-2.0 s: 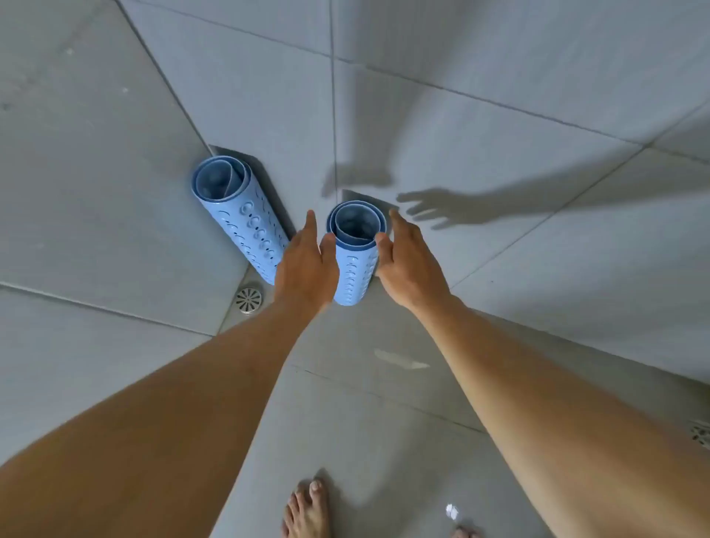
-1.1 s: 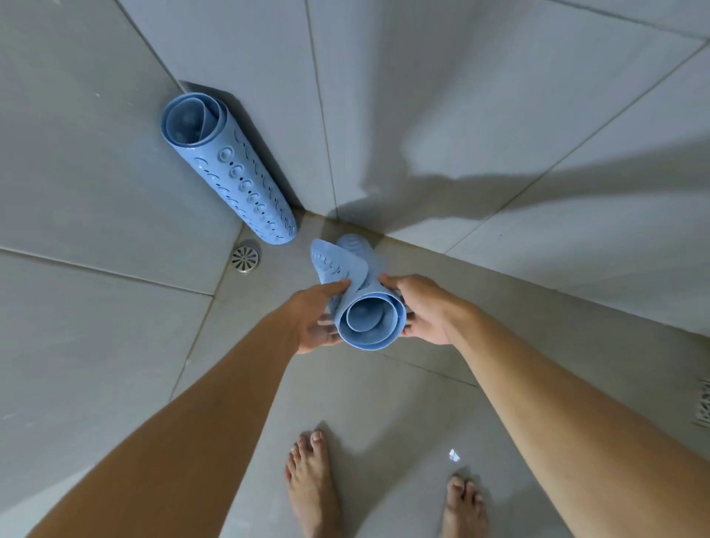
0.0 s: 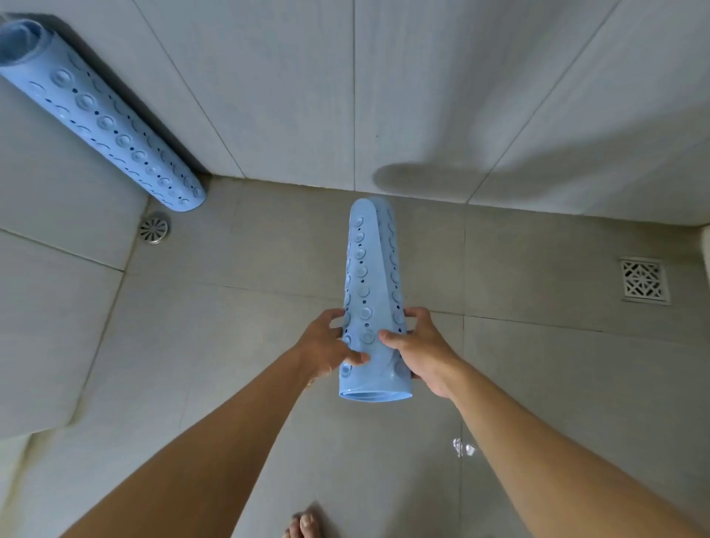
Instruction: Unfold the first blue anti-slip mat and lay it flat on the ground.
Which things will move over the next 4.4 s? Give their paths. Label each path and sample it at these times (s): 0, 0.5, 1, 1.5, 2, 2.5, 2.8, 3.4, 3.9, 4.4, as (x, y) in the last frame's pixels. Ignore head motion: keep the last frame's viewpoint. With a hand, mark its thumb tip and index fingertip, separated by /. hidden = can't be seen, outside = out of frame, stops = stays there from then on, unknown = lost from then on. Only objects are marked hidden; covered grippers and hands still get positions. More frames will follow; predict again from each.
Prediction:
blue anti-slip mat: (374, 297) (376, 314) (363, 318) (357, 314) (352, 312) (358, 313) (362, 313) (377, 311) (385, 312) (396, 317)
left hand: (369, 363)/(351, 315) (363, 319)/(369, 319) (347, 315)/(321, 292) (344, 327)/(330, 303) (336, 325)/(319, 301) (339, 325)/(334, 300) (359, 328)/(346, 300) (377, 331)/(362, 301) (405, 330)/(404, 299) (445, 334)/(443, 307)
right hand: (378, 330)/(396, 314) (388, 335)/(386, 308) (380, 330)/(390, 307) (363, 334)/(395, 298) (366, 332)/(398, 296) (381, 327)/(392, 296) (383, 329)/(408, 298) (412, 329)/(427, 293) (448, 333)/(477, 307) (477, 336)/(501, 314)

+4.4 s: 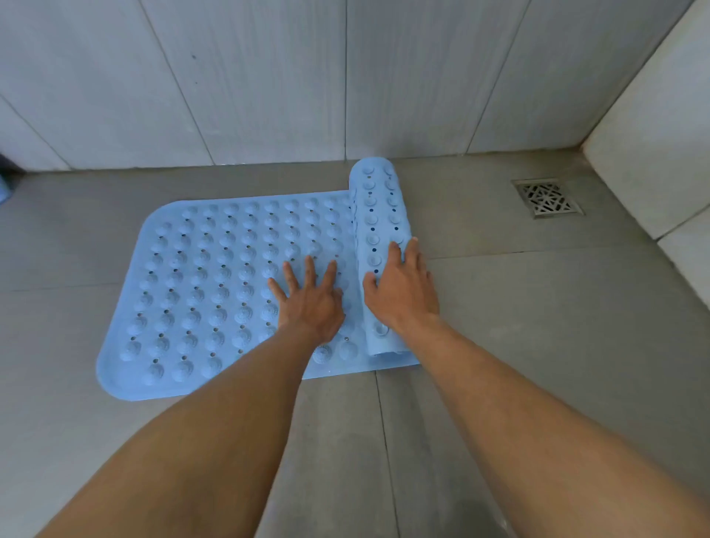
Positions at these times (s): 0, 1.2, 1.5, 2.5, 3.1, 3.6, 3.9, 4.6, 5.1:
blue anti-slip mat: (270, 283) (304, 280) (308, 289) (328, 272) stops
left hand: (338, 290)/(330, 258) (385, 290)/(361, 262) (422, 282)/(403, 248) (280, 250)/(270, 223) (219, 226)/(212, 201) (212, 222)/(207, 200) (212, 223)/(207, 201) (236, 212)/(224, 191) (381, 220)/(375, 197)
right hand: (373, 273)/(398, 242) (459, 289)/(487, 236) (465, 278)/(474, 262) (340, 252)/(355, 217) (245, 227)/(252, 200) (242, 223)/(253, 198) (246, 223)/(254, 199) (289, 212)/(296, 184) (419, 222)/(431, 195)

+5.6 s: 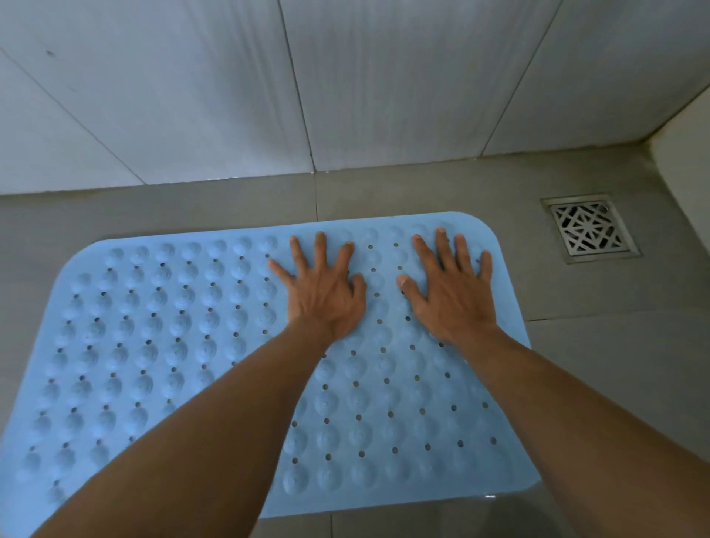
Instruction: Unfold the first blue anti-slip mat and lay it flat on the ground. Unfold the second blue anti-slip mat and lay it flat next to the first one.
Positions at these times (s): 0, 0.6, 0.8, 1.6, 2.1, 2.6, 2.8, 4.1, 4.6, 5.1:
left hand: (360, 272)/(348, 240) (366, 267)/(343, 230) (366, 268)/(343, 229) (207, 354)/(192, 306) (111, 414)/(87, 363) (117, 414)/(105, 364) (114, 414)/(105, 362) (367, 390)/(346, 335) (368, 396)/(349, 338) (206, 385)/(202, 324)
right hand: (406, 276)/(423, 234) (401, 273)/(423, 227) (403, 272)/(422, 227) (257, 343)/(282, 289) (145, 418)/(168, 358) (157, 412)/(166, 365) (157, 417)/(165, 363) (412, 382)/(443, 327) (405, 385)/(438, 325) (317, 363)/(346, 292)

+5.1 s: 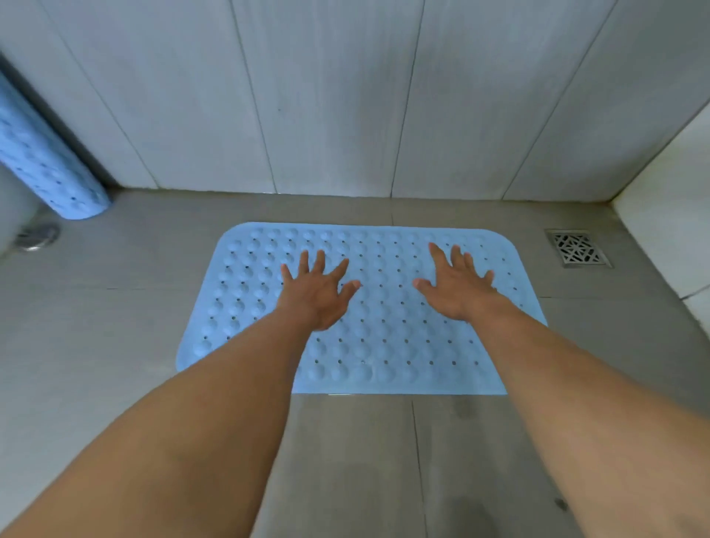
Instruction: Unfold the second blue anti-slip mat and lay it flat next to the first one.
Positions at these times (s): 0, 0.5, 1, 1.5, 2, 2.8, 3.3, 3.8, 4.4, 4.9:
blue anti-slip mat: (44, 155) (44, 155) (44, 155) (25, 123) (35, 127) (120, 211) (155, 189) (202, 195) (201, 304) (264, 389)
left hand: (355, 279)/(344, 255) (134, 173)/(130, 152) outside outside outside outside/(3, 209) (7, 173)/(52, 186) (133, 210)/(152, 207) (153, 451)/(180, 385) outside/(225, 506)
right hand: (417, 277)/(433, 243) (227, 189)/(239, 162) outside/(12, 61) outside outside outside/(31, 192) (27, 151)/(74, 163) (179, 186)/(188, 184) (230, 446)/(205, 399) outside/(261, 502)

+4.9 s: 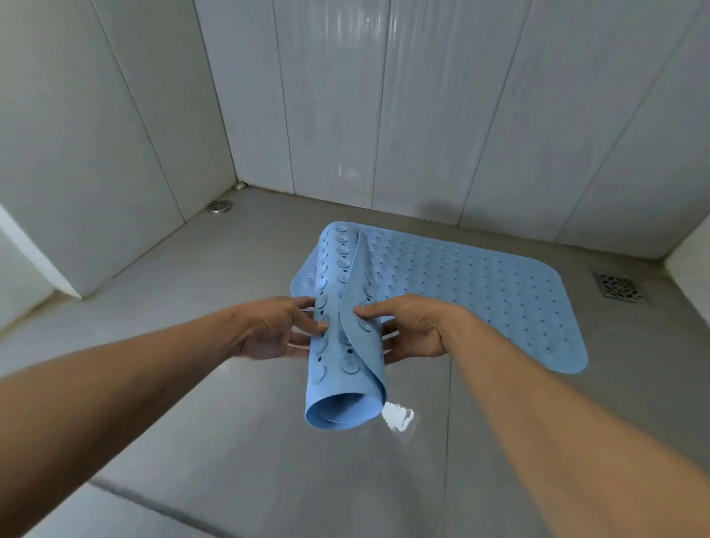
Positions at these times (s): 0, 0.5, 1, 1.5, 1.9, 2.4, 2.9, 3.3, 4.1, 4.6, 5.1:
blue anti-slip mat: (346, 322) (358, 411) (360, 432) (360, 434) (367, 440) (375, 442) (380, 446) (390, 446) (389, 448) (408, 456) (404, 449)
left hand: (330, 334)/(343, 310) (328, 435)/(358, 402) (356, 421)/(355, 430) (357, 404)/(355, 360) (355, 411)/(360, 364) (371, 427)/(374, 368) (339, 416)/(370, 372) (364, 430)/(363, 368) (342, 411)/(343, 356) (348, 413)/(350, 357) (336, 410)/(334, 358)
right hand: (356, 320)/(358, 324) (359, 435)/(376, 393) (356, 467)/(387, 420) (381, 412)/(431, 386) (418, 464)/(422, 407) (388, 454)/(423, 421) (399, 451)/(427, 413) (391, 447)/(430, 419) (383, 438)/(421, 410) (423, 450)/(453, 419) (362, 445)/(408, 408)

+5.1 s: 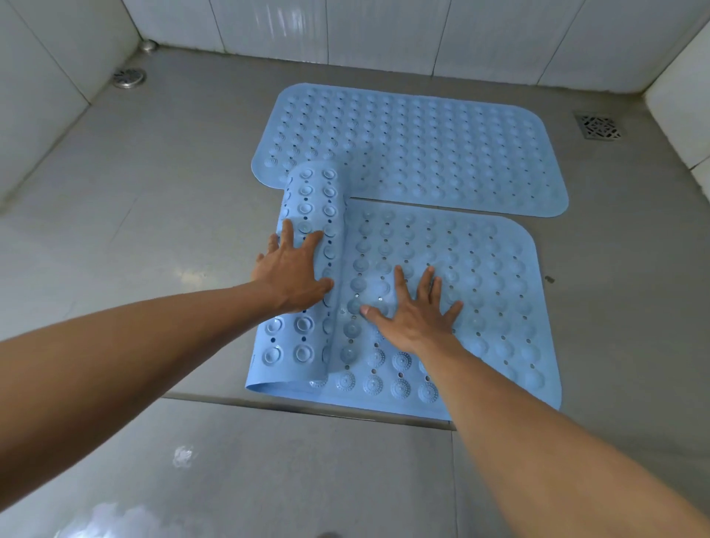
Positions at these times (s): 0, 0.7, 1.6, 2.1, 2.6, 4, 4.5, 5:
blue anti-slip mat: (405, 300) (397, 298) (404, 299) (390, 297) (401, 296) (382, 298) (400, 300) (412, 303)
left hand: (331, 279)/(319, 229) (295, 277)/(297, 249) (278, 285)/(270, 238) (283, 287)/(250, 252) (287, 296)/(256, 257) (297, 286)/(270, 248) (302, 272)/(274, 255) (282, 223)/(265, 214)
right hand: (361, 305)/(400, 267) (381, 307)/(420, 266) (395, 302)/(422, 268) (392, 299)/(420, 266) (405, 301)/(432, 268) (455, 292)/(486, 264) (453, 291)/(478, 262) (342, 232)/(358, 205)

